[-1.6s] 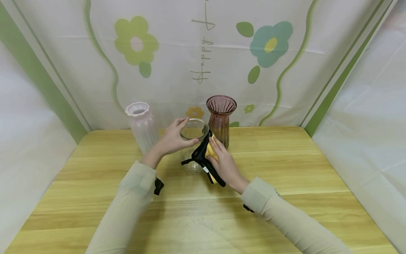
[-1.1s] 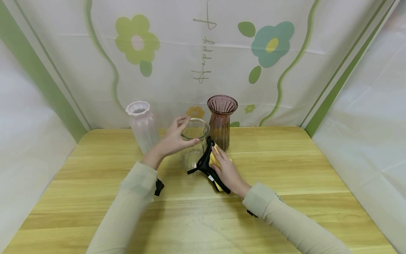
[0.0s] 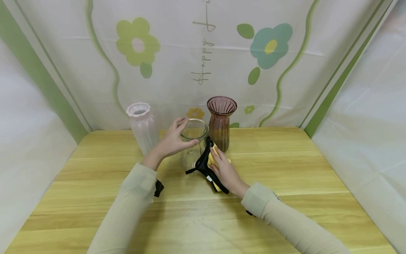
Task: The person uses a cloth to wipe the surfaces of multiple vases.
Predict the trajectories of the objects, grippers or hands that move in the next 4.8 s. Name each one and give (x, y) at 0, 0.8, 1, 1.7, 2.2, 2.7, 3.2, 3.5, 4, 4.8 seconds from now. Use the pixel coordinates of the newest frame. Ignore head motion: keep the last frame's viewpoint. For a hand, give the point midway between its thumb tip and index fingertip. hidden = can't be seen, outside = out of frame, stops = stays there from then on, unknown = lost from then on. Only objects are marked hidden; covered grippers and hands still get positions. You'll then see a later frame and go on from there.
yellow and black cloth: (207, 164) (203, 155) (205, 159) (206, 159) (206, 159) (206, 161) (203, 154) (205, 160) (205, 161) (206, 164)
right hand: (210, 156) (207, 146) (208, 151) (208, 150) (209, 150) (210, 153) (207, 145) (208, 151) (209, 153) (209, 156)

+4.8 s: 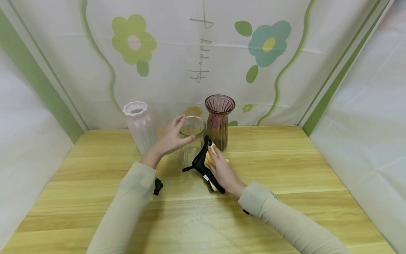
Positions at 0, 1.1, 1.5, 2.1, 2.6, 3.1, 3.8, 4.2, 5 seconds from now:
yellow and black cloth: (204, 164) (203, 157) (204, 160) (201, 152) (204, 162) (201, 153) (205, 164) (202, 156) (203, 160)
right hand: (207, 155) (206, 148) (208, 152) (205, 144) (207, 155) (206, 145) (207, 156) (206, 148) (206, 153)

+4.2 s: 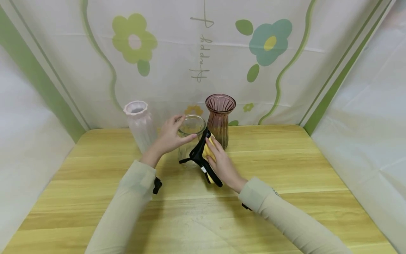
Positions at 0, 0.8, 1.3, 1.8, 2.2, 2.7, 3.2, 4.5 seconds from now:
yellow and black cloth: (202, 156) (204, 159) (202, 155) (202, 155) (205, 164) (201, 152) (202, 158) (204, 163)
right hand: (206, 148) (207, 153) (206, 147) (205, 147) (207, 157) (206, 143) (206, 150) (206, 155)

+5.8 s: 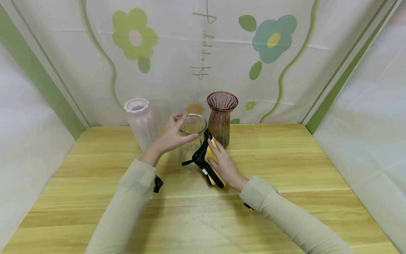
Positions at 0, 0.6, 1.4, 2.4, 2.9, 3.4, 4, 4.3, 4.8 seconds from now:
yellow and black cloth: (204, 158) (202, 148) (205, 160) (205, 160) (204, 156) (200, 148) (204, 159) (202, 152) (202, 154)
right hand: (207, 149) (207, 140) (208, 152) (208, 152) (207, 147) (205, 139) (207, 151) (206, 144) (205, 145)

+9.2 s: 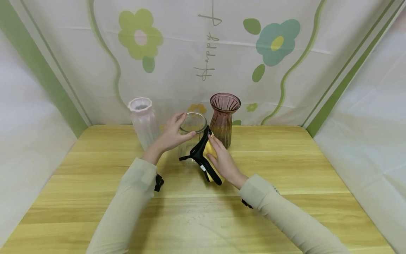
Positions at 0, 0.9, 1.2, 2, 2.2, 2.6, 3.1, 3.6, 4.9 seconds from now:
yellow and black cloth: (202, 153) (205, 161) (202, 149) (205, 161) (204, 156) (202, 149) (206, 161) (202, 149) (202, 149)

